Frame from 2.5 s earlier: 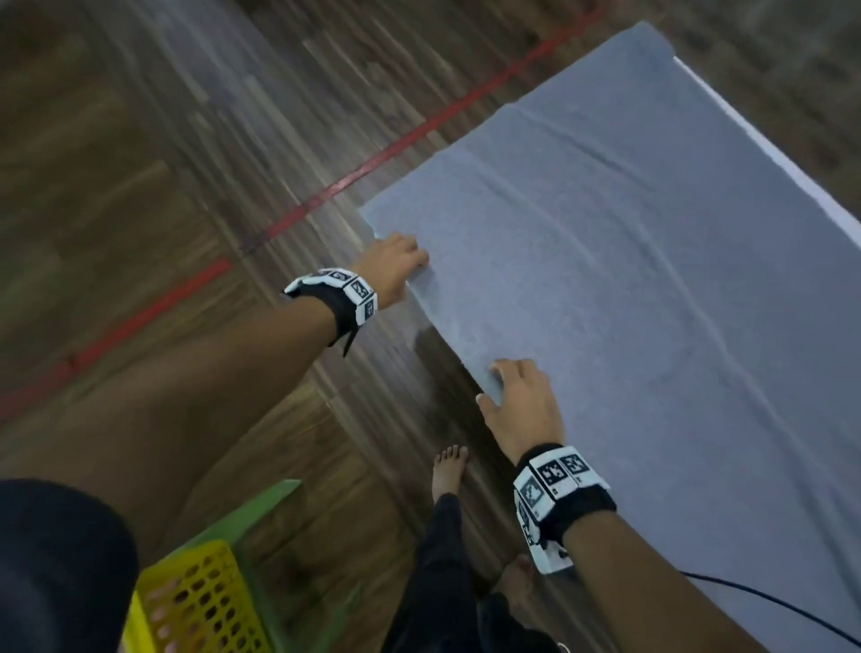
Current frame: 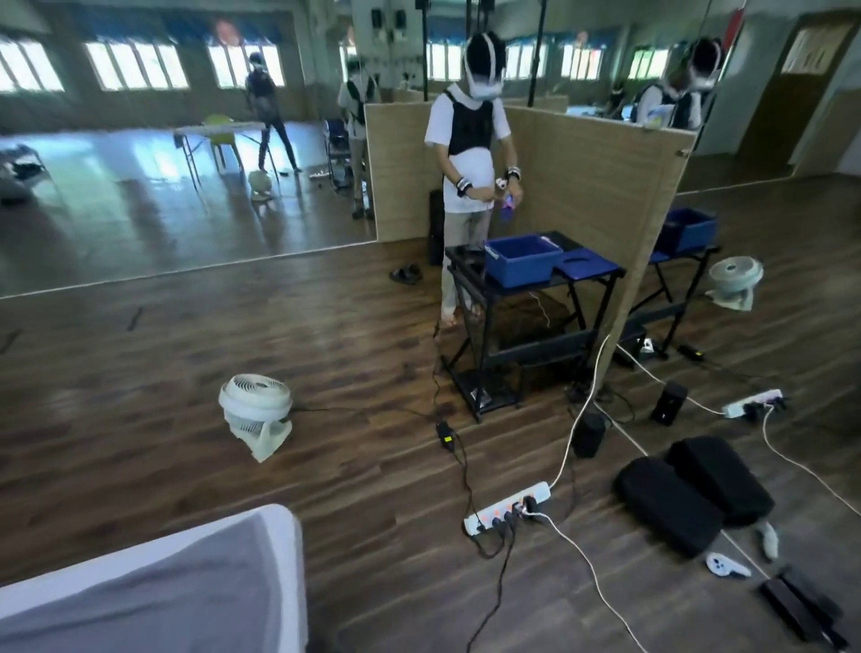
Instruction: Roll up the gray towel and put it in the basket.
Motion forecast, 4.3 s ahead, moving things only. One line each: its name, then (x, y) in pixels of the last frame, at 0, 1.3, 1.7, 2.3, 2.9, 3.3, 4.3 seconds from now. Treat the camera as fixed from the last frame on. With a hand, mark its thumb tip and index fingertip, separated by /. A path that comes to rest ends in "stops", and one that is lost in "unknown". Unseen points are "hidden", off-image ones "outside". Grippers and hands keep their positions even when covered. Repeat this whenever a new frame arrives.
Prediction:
gray towel: (155, 606) (155, 606) (155, 606) (155, 606) outside outside outside

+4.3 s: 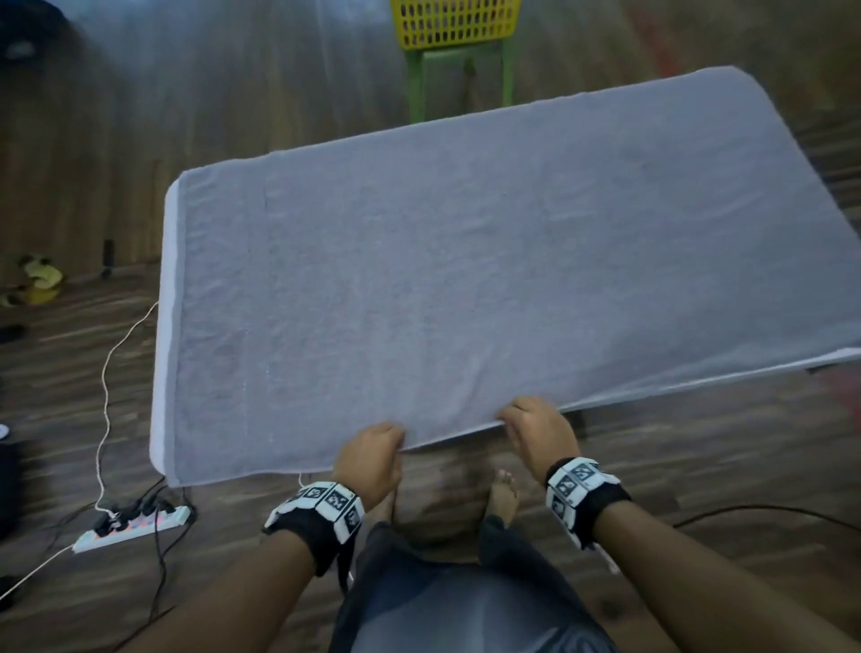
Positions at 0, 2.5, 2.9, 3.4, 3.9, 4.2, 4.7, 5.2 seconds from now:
gray towel: (498, 269) (477, 275) stops

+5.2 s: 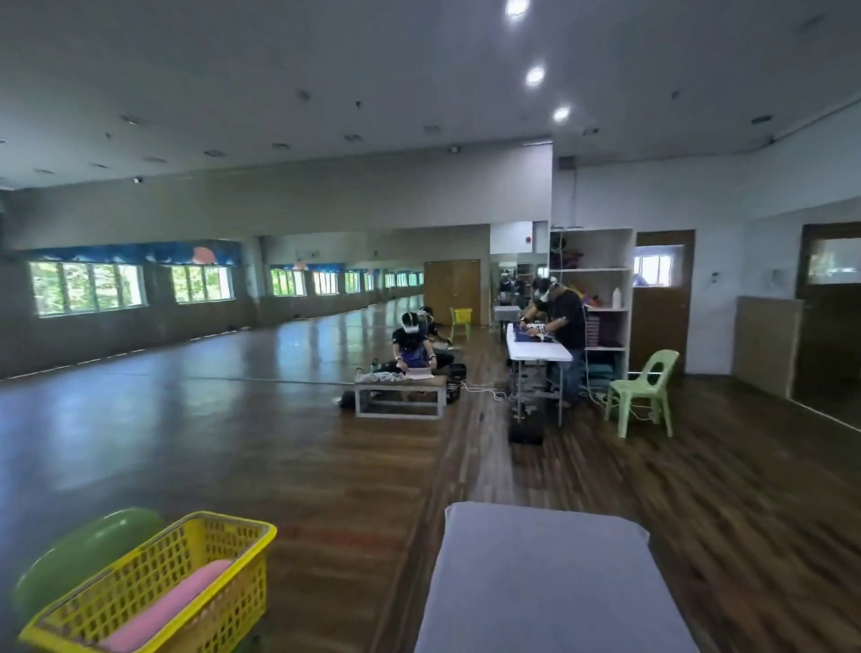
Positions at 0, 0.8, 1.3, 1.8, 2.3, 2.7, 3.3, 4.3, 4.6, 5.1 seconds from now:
gray towel: (552, 586) (552, 586) outside outside outside outside outside outside outside outside

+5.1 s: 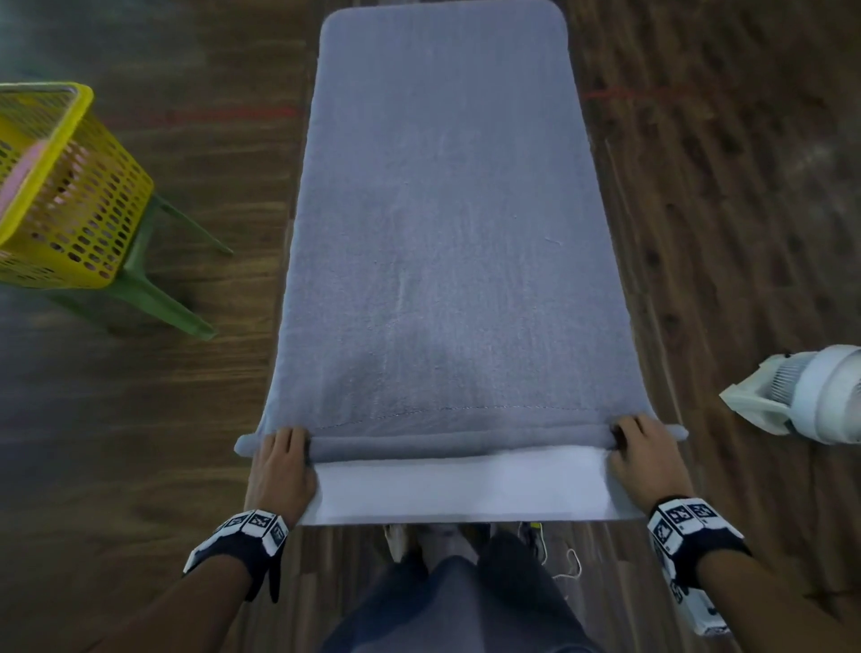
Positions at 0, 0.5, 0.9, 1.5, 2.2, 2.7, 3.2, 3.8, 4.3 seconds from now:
gray towel: (451, 222) (449, 221) (455, 214) (450, 198) (451, 230) (451, 228) (453, 220) (452, 220) (451, 233)
left hand: (304, 473)/(309, 452) (296, 436)/(300, 420) (307, 431)/(309, 421) (305, 404)/(312, 389) (296, 473)/(302, 450) (310, 448)/(316, 438) (314, 430)/(316, 417) (329, 449)/(329, 421) (332, 454)/(333, 429)
right hand: (621, 461)/(617, 444) (621, 415)/(618, 407) (614, 410)/(608, 399) (608, 398)/(600, 380) (630, 465)/(626, 450) (617, 439)/(606, 427) (607, 428)/(598, 412) (592, 420)/(594, 401) (598, 445)/(593, 419)

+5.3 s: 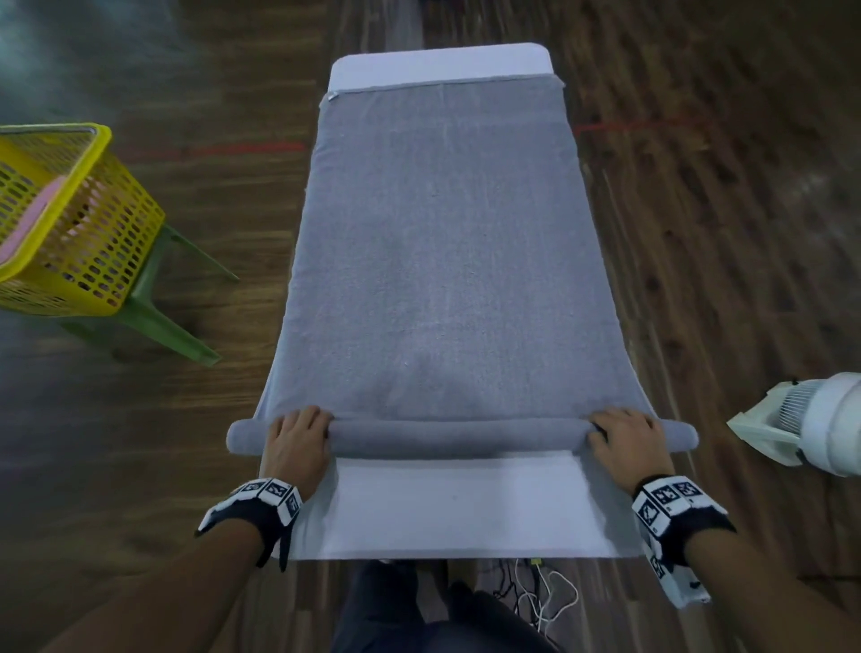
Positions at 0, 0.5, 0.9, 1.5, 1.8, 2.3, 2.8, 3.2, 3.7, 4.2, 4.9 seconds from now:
gray towel: (448, 263) (452, 283) (451, 310) (450, 306) (451, 299) (450, 289) (449, 285) (451, 276) (451, 273) (452, 257) (451, 275)
left hand: (324, 437)/(329, 431) (324, 506)/(328, 470) (317, 527)/(323, 513) (325, 545)/(322, 491) (315, 505)/(326, 475) (320, 459)/(323, 452) (317, 482)/(331, 449) (325, 432)/(331, 419) (326, 444)/(337, 418) (331, 390)/(334, 379) (328, 422)/(340, 406)
right hand: (593, 428)/(588, 423) (599, 485)/(591, 459) (612, 505)/(597, 492) (602, 510)/(595, 478) (600, 487)/(593, 474) (602, 462)/(593, 459) (591, 463)/(587, 446) (595, 428)/(584, 418) (584, 440)/(578, 416) (588, 385)/(577, 381) (584, 416)/(571, 391)

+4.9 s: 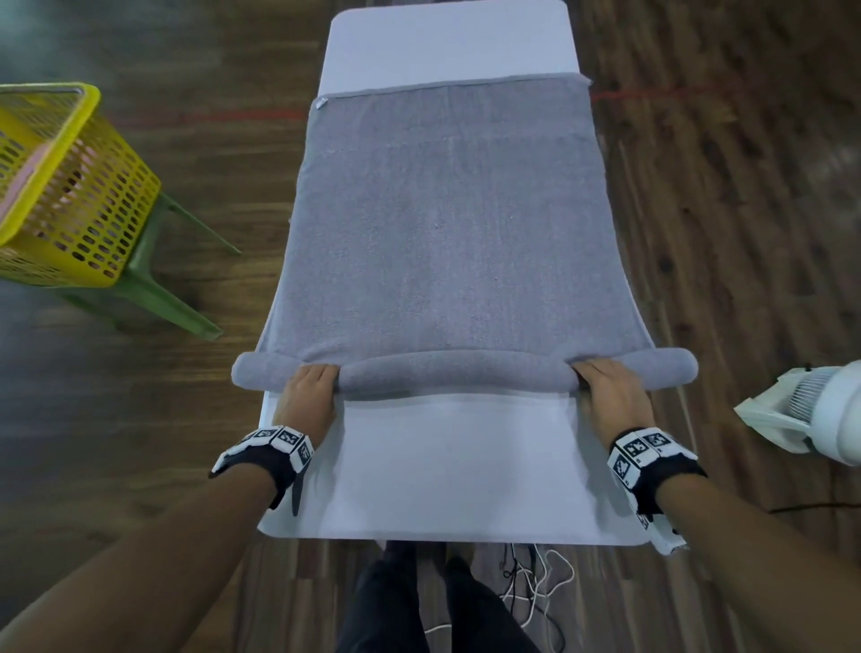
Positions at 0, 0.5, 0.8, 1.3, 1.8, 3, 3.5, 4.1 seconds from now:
gray towel: (453, 249) (454, 336) (451, 326) (453, 324) (452, 304) (453, 301) (453, 321) (454, 325)
left hand: (322, 400)/(335, 384) (317, 535)/(326, 499) (312, 492)/(328, 463) (323, 501)/(326, 469) (318, 454)/(324, 434) (337, 412)/(327, 386) (318, 424)/(320, 393) (326, 424)/(322, 390)
right hand: (589, 400)/(576, 374) (602, 509)/(587, 488) (603, 468)/(591, 457) (590, 492)/(584, 460) (588, 429)/(578, 419) (564, 436)/(578, 410) (596, 409)/(590, 382) (579, 436)/(584, 400)

